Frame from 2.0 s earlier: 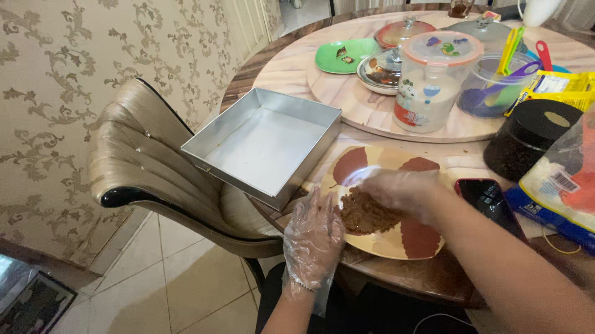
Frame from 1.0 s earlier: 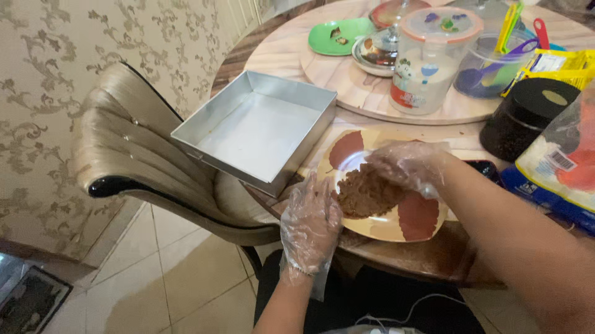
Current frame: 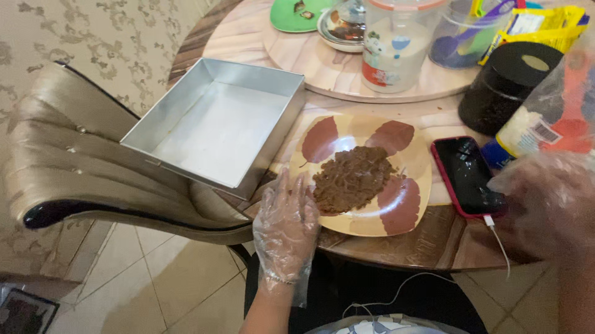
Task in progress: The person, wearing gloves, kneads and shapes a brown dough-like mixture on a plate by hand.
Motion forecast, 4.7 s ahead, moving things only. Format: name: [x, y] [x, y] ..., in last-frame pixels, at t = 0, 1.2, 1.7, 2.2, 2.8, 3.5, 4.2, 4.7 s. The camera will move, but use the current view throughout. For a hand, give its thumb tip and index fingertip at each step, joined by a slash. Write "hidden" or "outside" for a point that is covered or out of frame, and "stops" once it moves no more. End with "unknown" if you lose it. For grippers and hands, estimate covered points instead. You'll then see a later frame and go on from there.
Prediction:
brown dough mixture: [352, 179] [352, 179] [352, 179] [364, 171] [360, 190] [359, 191] [342, 187] [354, 189]
left hand: [304, 204]/[303, 173] [300, 202]/[302, 179] [297, 216]/[296, 193] [360, 152]/[365, 145] [391, 165]/[378, 154] [387, 147]/[362, 164] [335, 155]/[341, 155] [350, 182]/[370, 167]
right hand: [520, 191]/[524, 182] [547, 188]/[531, 196] [546, 182]/[523, 188] [542, 211]/[515, 188] [522, 199]/[513, 196] [527, 176]/[508, 188] [529, 175]/[510, 182] [523, 178]/[506, 188]

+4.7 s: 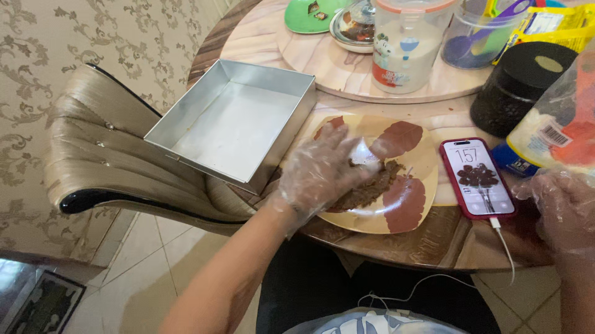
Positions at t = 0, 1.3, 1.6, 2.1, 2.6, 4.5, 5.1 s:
brown dough mixture: [363, 187] [379, 177] [358, 186] [370, 179] [368, 179] [363, 178] [359, 175]
left hand: [359, 180]/[379, 166] [370, 181]/[363, 180] [346, 141]/[341, 146] [364, 197]/[349, 184] [350, 180]/[341, 182] [365, 134]/[366, 136] [344, 208]/[339, 173]
right hand: [540, 180]/[521, 190] [529, 176]/[518, 191] [526, 182]/[516, 191] [522, 181]/[508, 193] [521, 183]/[508, 194] [522, 184]/[510, 194] [518, 184]/[513, 195]

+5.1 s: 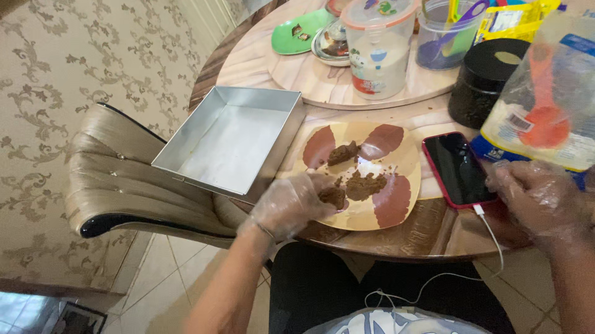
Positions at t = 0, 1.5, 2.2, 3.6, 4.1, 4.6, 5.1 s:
brown dough mixture: [349, 178] [348, 175] [348, 174] [352, 172] [347, 166] stops
left hand: [335, 209]/[329, 178] [322, 147]/[328, 135] [328, 203]/[335, 193] [320, 169]/[323, 168] [319, 195]/[319, 203] [325, 181]/[325, 184] [308, 161]/[312, 164]

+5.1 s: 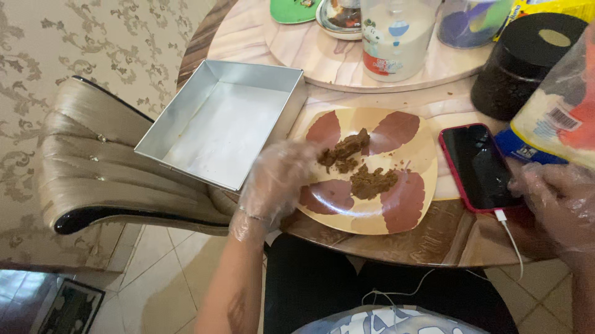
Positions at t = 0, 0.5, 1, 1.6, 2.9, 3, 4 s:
brown dough mixture: [356, 165] [355, 164] [359, 165] [342, 149] [342, 149] [342, 149] [336, 142]
yellow plate with leaf pattern: [363, 170] [363, 170] [363, 170] [363, 170] [345, 152] [346, 151] [336, 153]
left hand: [314, 160]/[318, 162] [308, 167]/[325, 144] [323, 164]/[329, 163] [344, 192]/[342, 192] [393, 206]/[383, 173] [385, 207]/[382, 196] [357, 232]/[359, 208]
right hand: [529, 174]/[516, 188] [527, 174]/[515, 188] [527, 179]/[519, 194] [539, 173]/[524, 183] [549, 169]/[546, 189] [539, 167]/[535, 176] [357, 183]/[343, 164]

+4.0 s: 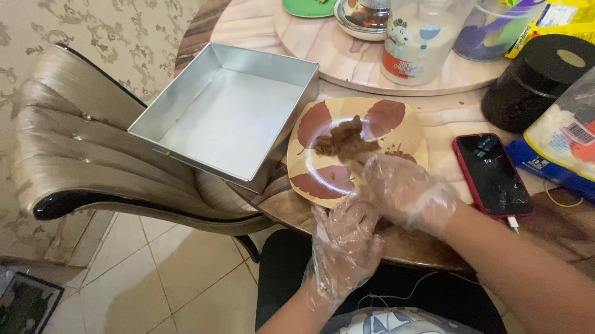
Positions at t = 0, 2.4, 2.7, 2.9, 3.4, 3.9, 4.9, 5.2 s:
right hand: [364, 186]/[350, 165] [358, 153]/[332, 141] [366, 125]/[352, 137] [346, 156]/[370, 157] [394, 127]/[374, 135] [386, 139]/[392, 149] [334, 159]/[324, 155] [366, 154]/[343, 140]

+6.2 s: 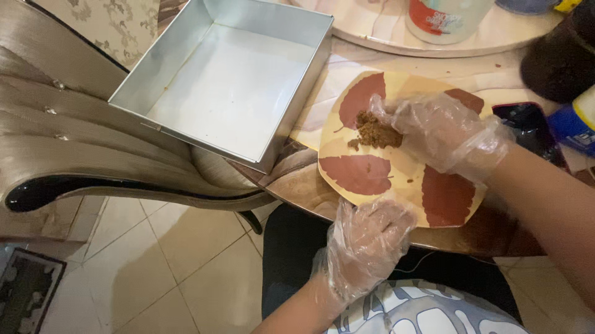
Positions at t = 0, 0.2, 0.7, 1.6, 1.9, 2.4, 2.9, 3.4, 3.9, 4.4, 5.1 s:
brown dough mixture: [377, 131] [384, 131] [378, 130] [372, 126] [391, 140] [404, 123] [380, 130] [378, 130] [394, 129] [388, 128] [397, 132]
yellow plate with leaf pattern: [403, 148] [406, 150] [411, 152] [416, 150] [416, 155] [422, 154] [414, 156] [414, 156] [418, 157] stops
left hand: [401, 225]/[411, 218] [402, 225]/[414, 220] [406, 226]/[418, 219] [407, 231]/[412, 221] [407, 231]/[420, 216] [415, 227]/[423, 218] [414, 232]/[415, 225] [405, 227]/[412, 227] stops
right hand: [395, 129]/[372, 113] [377, 111]/[368, 123] [395, 130]/[368, 117] [405, 150]/[366, 147] [413, 191]/[369, 153] [450, 96]/[428, 91] [404, 127]/[397, 123] [423, 137]/[408, 140] [438, 120]/[422, 123] [418, 136]/[440, 135] [414, 113]/[433, 121]

